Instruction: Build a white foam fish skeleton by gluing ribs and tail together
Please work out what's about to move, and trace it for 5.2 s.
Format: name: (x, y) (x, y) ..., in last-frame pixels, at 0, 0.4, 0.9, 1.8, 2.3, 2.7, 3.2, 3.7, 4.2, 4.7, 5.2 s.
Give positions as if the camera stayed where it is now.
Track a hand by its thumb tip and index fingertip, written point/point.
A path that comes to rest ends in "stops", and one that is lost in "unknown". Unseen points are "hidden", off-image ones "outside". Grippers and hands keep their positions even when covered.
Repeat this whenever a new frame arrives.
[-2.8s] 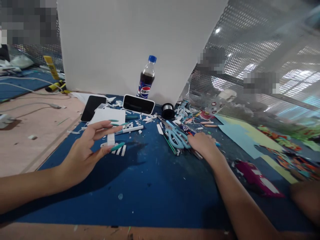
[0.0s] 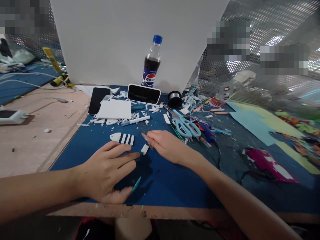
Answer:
left hand: (130, 180)/(135, 169) (128, 179)/(134, 168) (127, 177)/(134, 167) (124, 153)/(130, 137) (123, 147)/(126, 129) (124, 147)/(127, 130) (123, 148)/(128, 133) (123, 149)/(128, 133) (124, 152)/(129, 135) (124, 154)/(130, 136) (124, 153)/(131, 138)
right hand: (146, 137)/(154, 146) (153, 155)/(155, 140) (150, 158)/(149, 144) (147, 158)/(145, 145) (148, 150)/(145, 135) (147, 147)/(142, 129) (147, 149)/(142, 128) (147, 141)/(145, 135) (145, 145)/(143, 141) stops

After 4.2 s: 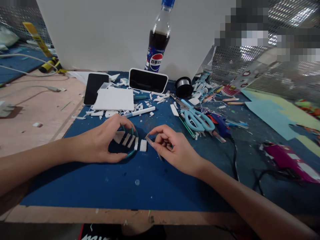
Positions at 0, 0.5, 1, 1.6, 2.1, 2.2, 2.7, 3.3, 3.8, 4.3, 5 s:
left hand: (126, 150)/(132, 130) (126, 152)/(133, 131) (126, 152)/(134, 133) (126, 153)/(135, 135) (126, 152)/(135, 135) (125, 152)/(135, 135) (126, 152)/(135, 135) (126, 151)/(135, 136) (126, 150)/(136, 137) (127, 150)/(135, 138) (122, 152)/(132, 130)
right hand: (151, 142)/(148, 137) (153, 143)/(148, 136) (152, 144)/(149, 137) (153, 142)/(149, 137) (153, 143)/(149, 138) (153, 143)/(149, 138) (152, 144)/(148, 138) (153, 145)/(149, 138) (152, 145)/(149, 139) (159, 140)/(158, 131) (147, 155)/(150, 128)

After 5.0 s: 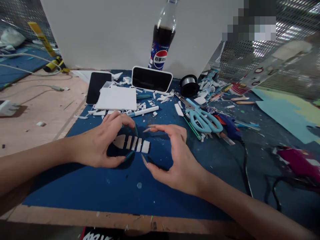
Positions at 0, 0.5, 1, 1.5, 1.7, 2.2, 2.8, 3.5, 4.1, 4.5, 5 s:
left hand: (123, 153)/(134, 131) (125, 151)/(133, 132) (125, 151)/(134, 132) (126, 153)/(134, 132) (128, 154)/(135, 131) (131, 151)/(136, 136) (129, 150)/(136, 135) (128, 152)/(135, 132) (128, 151)/(135, 133) (127, 152)/(135, 132) (125, 128)/(127, 117)
right hand: (150, 157)/(153, 128) (145, 154)/(149, 126) (145, 154)/(149, 126) (150, 156)/(152, 126) (150, 156)/(152, 127) (150, 156)/(152, 127) (152, 156)/(153, 126) (151, 156)/(153, 126) (152, 157)/(153, 127) (153, 158)/(156, 127) (176, 127)/(177, 117)

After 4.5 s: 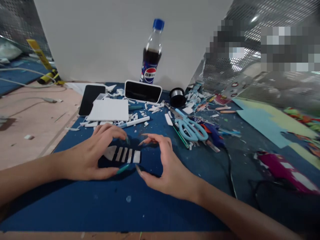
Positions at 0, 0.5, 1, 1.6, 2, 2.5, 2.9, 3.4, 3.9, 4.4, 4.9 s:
blue hot glue gun: (212, 131) (212, 131) (212, 131) (212, 131) (212, 131) (212, 131) (214, 135) (211, 126) (201, 118) (192, 116) (192, 117)
white foam fish tail: hidden hidden hidden (146, 97) (135, 101) (145, 113) (139, 108) (145, 114) (144, 113) (141, 115) (140, 109)
left hand: (117, 163)/(126, 142) (116, 138)/(118, 128) (157, 112)/(150, 109) (152, 95)/(150, 98) (133, 96)/(139, 98) (143, 112)/(149, 108) (140, 107)/(146, 103) (146, 110)/(153, 104) (147, 121)/(153, 108) (145, 120)/(146, 111) (142, 108)/(144, 98)
right hand: (143, 168)/(145, 137) (164, 136)/(165, 127) (170, 135)/(173, 131) (173, 135)/(176, 131) (171, 133)/(173, 130) (181, 129)/(184, 123) (204, 127)/(220, 128) (207, 127)/(211, 135) (193, 124)/(208, 136) (184, 124)/(193, 133) (182, 124)/(190, 134)

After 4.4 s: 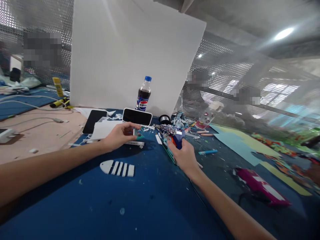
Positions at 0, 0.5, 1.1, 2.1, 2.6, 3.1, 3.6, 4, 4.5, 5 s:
blue hot glue gun: (174, 134) (174, 135) (175, 135) (169, 138) (168, 138) (168, 138) (168, 138) (168, 137) (167, 137) (180, 134)
white foam fish tail: (135, 133) (135, 128) (137, 133) (140, 139) (140, 140) (140, 139) (140, 139) (139, 139) (139, 138) (137, 133)
left hand: (138, 137)/(140, 130) (137, 127)/(138, 121) (139, 138)/(142, 127) (141, 144)/(143, 135) (141, 144)/(143, 136) (141, 144)/(143, 136) (141, 143)/(142, 136) (141, 143)/(142, 136) (140, 142)/(141, 135) (139, 136)/(138, 130)
right hand: (168, 140)/(176, 148) (167, 140)/(174, 148) (166, 140)/(172, 147) (165, 147)/(172, 149) (166, 148)/(170, 148) (168, 149)/(172, 148) (169, 148)/(174, 149) (169, 148)/(173, 149) (170, 148)/(170, 148) (175, 140)/(179, 138)

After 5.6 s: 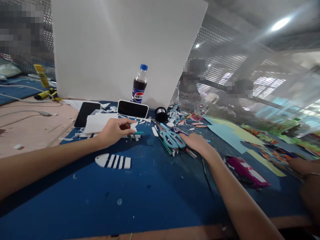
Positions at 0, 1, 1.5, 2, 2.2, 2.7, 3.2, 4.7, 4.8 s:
blue hot glue gun: (185, 135) (189, 140) stops
white foam fish tail: (134, 127) (135, 130) (144, 144) (140, 171) (140, 173) stops
left hand: (135, 130)/(136, 123) (136, 136)/(141, 123) (133, 127)/(136, 118) (128, 176)/(129, 147) (126, 174)/(130, 144) (121, 198)/(120, 193) (123, 212)/(125, 202) (121, 169)/(125, 148) (122, 171)/(126, 149)
right hand: (180, 133)/(187, 142) (139, 120)/(140, 133) (145, 133)/(153, 146) (141, 157)/(152, 168) (140, 160)/(149, 169) (140, 161)/(144, 168) (139, 162)/(144, 169) (139, 149)/(149, 162) (139, 151)/(151, 164)

